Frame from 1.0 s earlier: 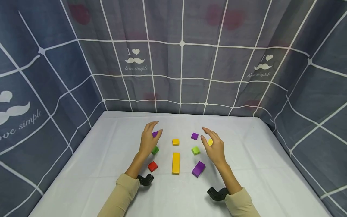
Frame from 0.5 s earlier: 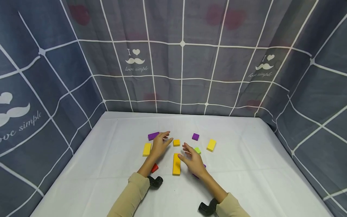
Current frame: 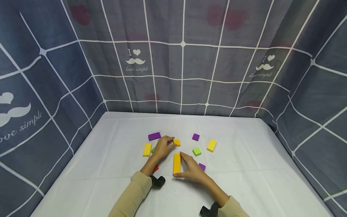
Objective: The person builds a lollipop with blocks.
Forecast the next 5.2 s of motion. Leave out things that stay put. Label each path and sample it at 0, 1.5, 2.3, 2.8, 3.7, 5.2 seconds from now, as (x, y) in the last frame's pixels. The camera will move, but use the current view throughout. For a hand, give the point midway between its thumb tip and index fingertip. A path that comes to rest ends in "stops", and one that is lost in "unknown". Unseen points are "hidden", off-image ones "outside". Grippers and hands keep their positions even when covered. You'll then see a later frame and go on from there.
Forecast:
long orange-yellow block: (177, 165) (178, 177) (178, 177) (178, 176) hidden (178, 176)
small orange-yellow square block: (177, 143) (176, 157) (178, 159) (177, 160) hidden (177, 161)
left hand: (174, 142) (173, 158) (174, 160) (174, 161) unknown
right hand: (176, 165) (178, 180) stops

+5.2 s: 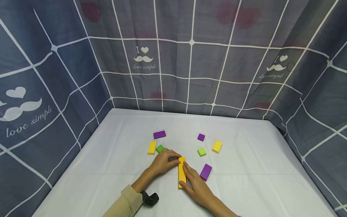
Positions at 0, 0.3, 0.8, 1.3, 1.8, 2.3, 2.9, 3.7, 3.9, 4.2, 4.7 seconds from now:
yellow rectangular block: (152, 148) (152, 148) (152, 148) (152, 147) (148, 147) (148, 148) (146, 149) (160, 140) (176, 145) (180, 148) (181, 153)
left hand: (179, 161) (178, 159) (163, 145) (152, 149) (149, 149) (148, 150) (145, 150) (157, 142) (172, 146) (178, 150) (177, 154)

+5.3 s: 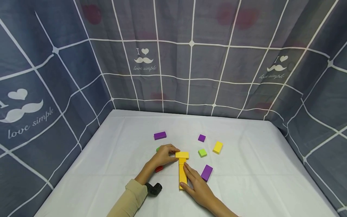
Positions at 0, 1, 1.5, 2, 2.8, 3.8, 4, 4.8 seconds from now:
dark green square block: (158, 149) (158, 149) (158, 149) (160, 149) (174, 146) stops
red square block: (159, 169) (159, 169) (159, 169) (159, 169) (159, 169) (158, 165) (158, 165) (167, 147)
left hand: (178, 157) (178, 156) (163, 146) (159, 151) (172, 148) (158, 167) (158, 168) (167, 148)

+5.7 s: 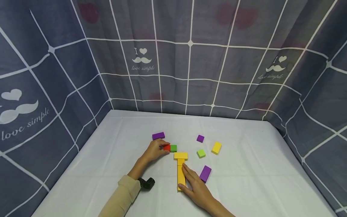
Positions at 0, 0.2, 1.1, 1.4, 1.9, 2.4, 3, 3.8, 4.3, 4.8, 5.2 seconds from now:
dark green square block: (173, 148) (173, 148) (182, 147) (184, 149) stops
red square block: (167, 148) (167, 149) (167, 149) (167, 149) (167, 149) (167, 149) (167, 149) (175, 148) stops
left hand: (168, 149) (170, 148) (181, 147) (183, 148) (183, 149) (170, 145) (165, 149) (173, 147) (175, 148) stops

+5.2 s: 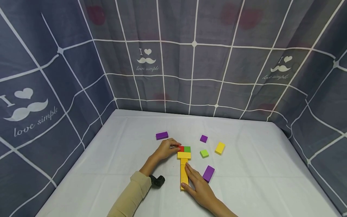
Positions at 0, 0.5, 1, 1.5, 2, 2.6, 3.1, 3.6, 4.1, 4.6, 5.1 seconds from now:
purple rectangular block: (162, 136) (162, 136) (162, 136) (164, 139) (165, 139) (170, 143) (174, 146) (174, 147) (174, 147) (175, 147) hidden
left hand: (179, 147) (166, 135) (158, 138) (160, 143) (163, 142) (169, 144) (174, 148) (174, 148) unknown

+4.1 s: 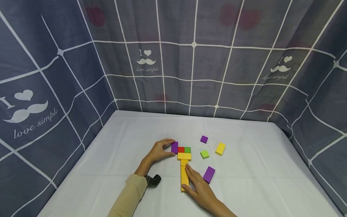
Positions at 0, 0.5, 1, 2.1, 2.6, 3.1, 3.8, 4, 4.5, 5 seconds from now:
lime green square block: (204, 154) (204, 154) (204, 154) (204, 154) (204, 154) (204, 154) (203, 156) (203, 157) (199, 147) (184, 141)

